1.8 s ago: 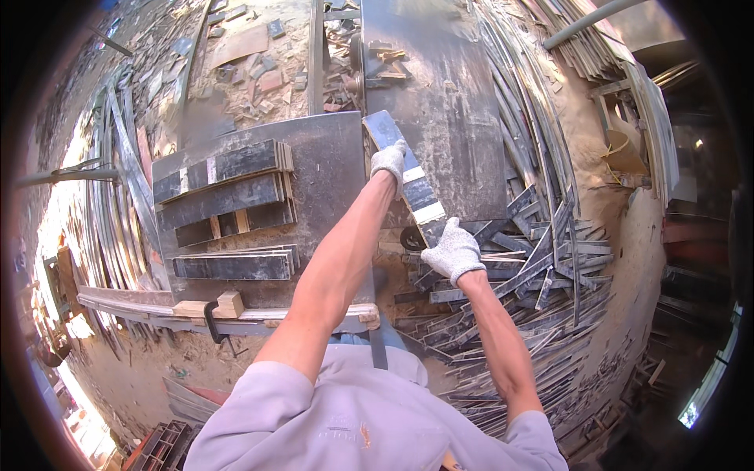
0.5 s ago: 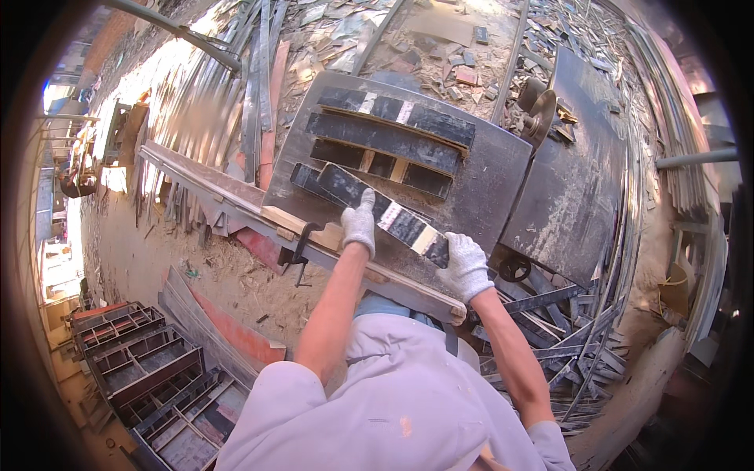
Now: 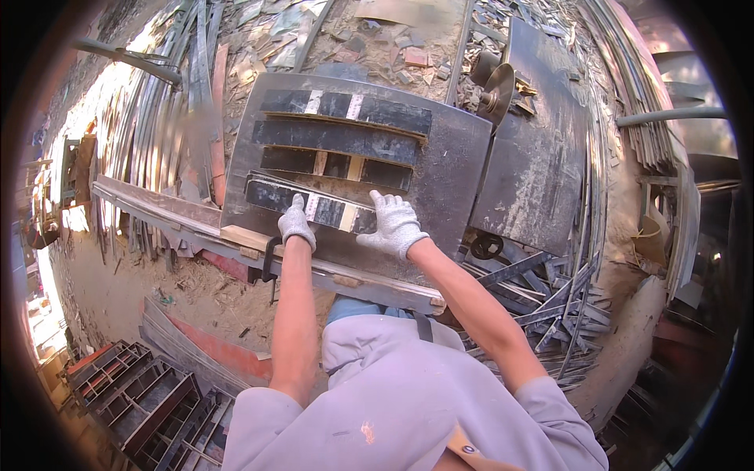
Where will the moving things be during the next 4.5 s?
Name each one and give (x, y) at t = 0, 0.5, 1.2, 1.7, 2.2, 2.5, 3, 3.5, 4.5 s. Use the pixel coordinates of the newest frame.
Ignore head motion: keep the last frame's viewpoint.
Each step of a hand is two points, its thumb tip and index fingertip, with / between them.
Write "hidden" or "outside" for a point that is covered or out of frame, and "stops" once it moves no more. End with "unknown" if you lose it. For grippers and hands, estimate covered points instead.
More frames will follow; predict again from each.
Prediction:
black plywood strip with two white bands: (337, 166) (331, 171) (425, 234) (510, 245) (527, 251) (527, 242) (506, 218) (505, 210) (504, 196)
black plywood strip with two white bands: hidden hidden (419, 237) (492, 239) (507, 245) (506, 238) hidden hidden hidden
left hand: (297, 193)/(304, 199) (294, 204)/(303, 205) (398, 199)/(413, 209) (523, 257)/(517, 243) (539, 279)/(536, 257) (536, 267)/(536, 248) (501, 186)/(487, 195) (499, 183)/(486, 190) (498, 167)/(487, 171)
right hand: (368, 232)/(378, 191) (392, 206)/(396, 169) (471, 315)/(475, 291) (471, 333)/(499, 300) (478, 331)/(498, 309) (482, 319)/(505, 302) (495, 282)/(513, 274) (500, 273)/(516, 265) (503, 258)/(522, 249)

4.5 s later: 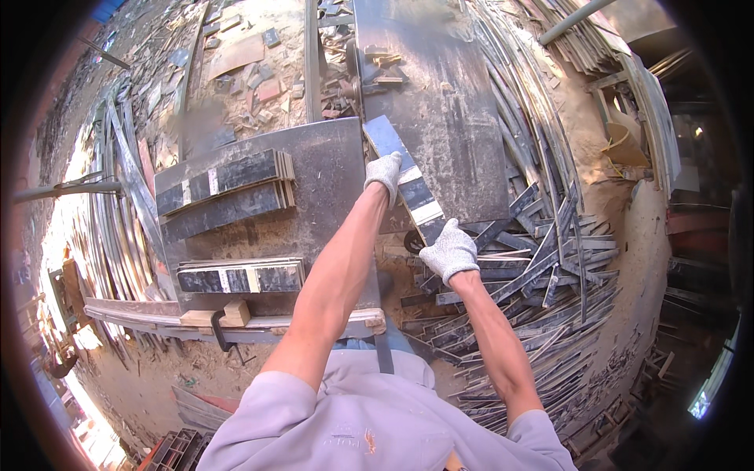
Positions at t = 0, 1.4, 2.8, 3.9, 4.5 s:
black plywood strip with two white bands: (409, 185) (420, 214) (414, 183) (378, 257) (440, 276)
black plywood strip with two white bands: hidden hidden hidden (365, 267) (334, 281)
left hand: (400, 154)/(393, 163) (400, 168)/(408, 173) (401, 149)/(402, 154) (354, 244)/(394, 230) (322, 236)/(342, 249)
right hand: (430, 251)/(454, 231) (443, 276)/(460, 247) (436, 251)/(457, 226) (389, 340)/(403, 305) (435, 335)/(442, 296)

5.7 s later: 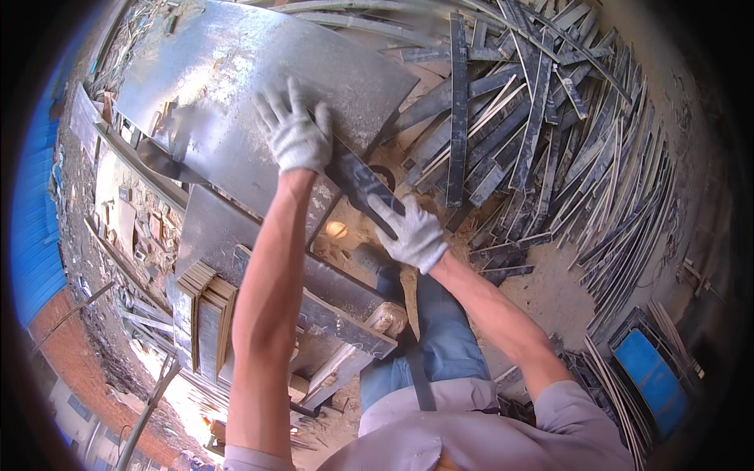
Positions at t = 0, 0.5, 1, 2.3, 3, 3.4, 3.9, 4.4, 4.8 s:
black plywood strip with two white bands: (342, 167) (326, 127) (325, 112) (389, 386) (382, 385) (262, 427) (275, 428) (271, 393) (268, 381)
black plywood strip with two white bands: (316, 311) (316, 311) (316, 311) (316, 311) (316, 311) (296, 303) (307, 354) (300, 376) (331, 337)
left hand: (324, 101)/(287, 76) (294, 64)/(271, 39) (300, 49)/(275, 28) (385, 257)/(362, 266) (344, 285)/(339, 273) (277, 380)/(279, 371) (277, 399)/(278, 391) (266, 377)/(269, 368) (272, 359)/(272, 356)
right hand: (382, 229)/(372, 198) (348, 199)/(354, 160) (341, 180)/(353, 140) (483, 326)/(428, 347) (505, 379)/(440, 388) (344, 338)/(353, 277) (368, 347)/(335, 359) (382, 375)/(351, 395) (412, 341)/(370, 349)

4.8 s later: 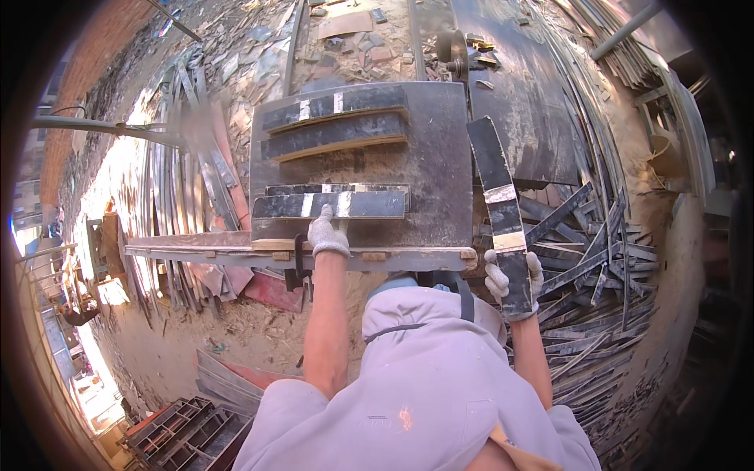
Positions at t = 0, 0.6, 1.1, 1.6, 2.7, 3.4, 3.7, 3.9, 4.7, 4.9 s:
black plywood strip with two white bands: (330, 205) (337, 140) (343, 131) stops
black plywood strip with two white bands: (503, 212) (506, 202) (502, 194) (477, 197) (516, 198) (521, 187) (522, 171) (522, 181) (524, 179) (535, 172)
left hand: (325, 204)/(320, 204) (324, 136)/(324, 146) (333, 138)/(340, 148) (474, 170)/(491, 180) (532, 174)/(525, 138) (539, 156)/(542, 136) (542, 132)/(544, 113) (542, 146)/(544, 126) (540, 147)/(544, 130) (554, 138)/(558, 120)
right hand: (534, 253)/(497, 243) (540, 246)/(486, 247) (524, 186)/(504, 189) (491, 196)/(477, 187) (490, 244)/(523, 238) (494, 226)/(526, 226) (503, 204)/(533, 206) (499, 218)/(529, 218) (499, 216)/(527, 219) (509, 208)/(539, 210)

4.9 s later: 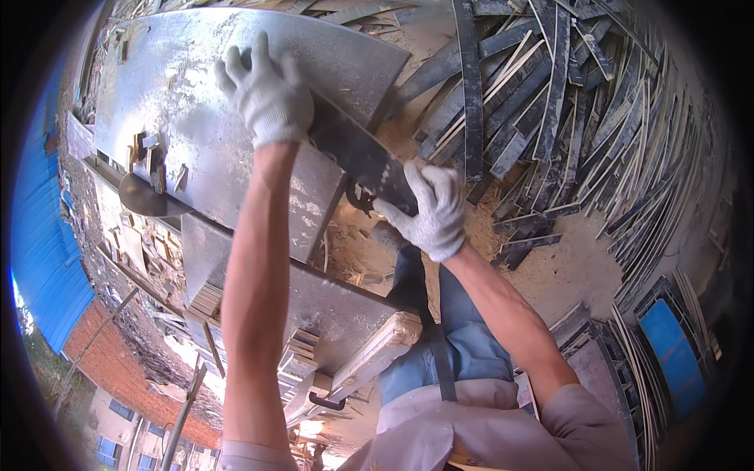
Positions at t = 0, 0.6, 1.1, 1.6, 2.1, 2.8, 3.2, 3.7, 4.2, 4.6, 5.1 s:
black plywood strip with two white bands: (336, 135) (450, 164) (354, 362) (305, 388) (240, 338) (240, 334) (230, 349) stops
black plywood strip with two white bands: (209, 339) (209, 339) (209, 339) (209, 339) (209, 339) (197, 366) (280, 308) (421, 176) (401, 124) (363, 87) (367, 97)
left hand: (290, 52)/(260, 31) (517, 256)/(403, 152) (357, 337)/(297, 290) (318, 371)/(311, 360) (240, 336)/(248, 331) (241, 335)/(250, 325) (243, 330)/(256, 323) (390, 119)/(316, 85) (363, 40)/(312, 6) (328, 6)/outside (316, 16)/outside
right hand: (380, 205)/(410, 161) (515, 223)/(445, 207) (478, 400)/(415, 361) (371, 367)/(378, 356) (267, 331)/(263, 317) (213, 330)/(203, 325) (379, 317)/(361, 309) (462, 231)/(484, 200) (428, 195)/(451, 157) (402, 171)/(426, 130) (399, 171)/(420, 131)

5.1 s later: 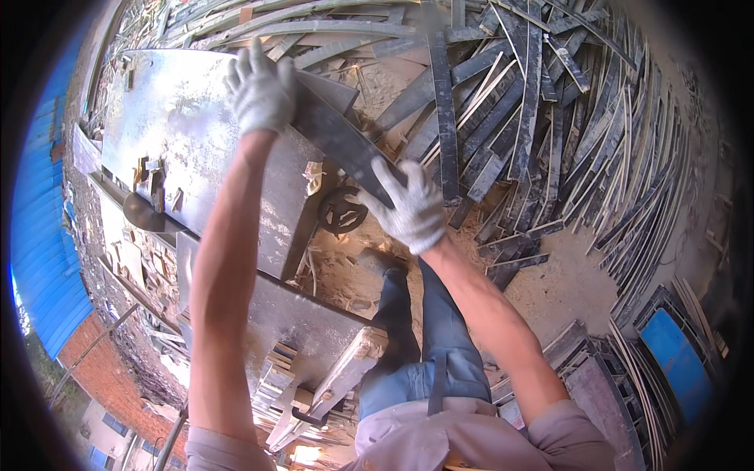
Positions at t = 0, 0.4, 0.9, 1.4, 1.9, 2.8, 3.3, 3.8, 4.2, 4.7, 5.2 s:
black plywood strip bundle with pale bands: (276, 377) (276, 377) (276, 377) (276, 377) (276, 377) (276, 377) (276, 377) (276, 401) (273, 365) (347, 202) (293, 134)
black plywood strip with two white bands: (330, 132) (308, 63) (438, 164) (438, 228) (298, 345) (208, 387) (199, 342) (195, 353) (195, 353) (195, 353) hidden
left hand: (290, 58)/(253, 39) (251, 18)/(201, 22) (361, 190)/(329, 149) (349, 105)/(332, 91) (232, 316)/(254, 304) (275, 401)/(278, 393) (342, 417)/(336, 417) (296, 417)/(297, 394) (263, 365)/(260, 353) (314, 169)/(241, 163) (242, 60)/(218, 51)
right hand: (363, 198)/(380, 161) (336, 133)/(357, 93) (514, 234)/(451, 252) (531, 291)/(459, 313) (458, 375)/(397, 375) (244, 396)/(235, 360) (188, 312)/(174, 319) (311, 398)/(285, 391) (361, 395)/(320, 377) (398, 257)/(422, 216) (326, 187)/(359, 133)

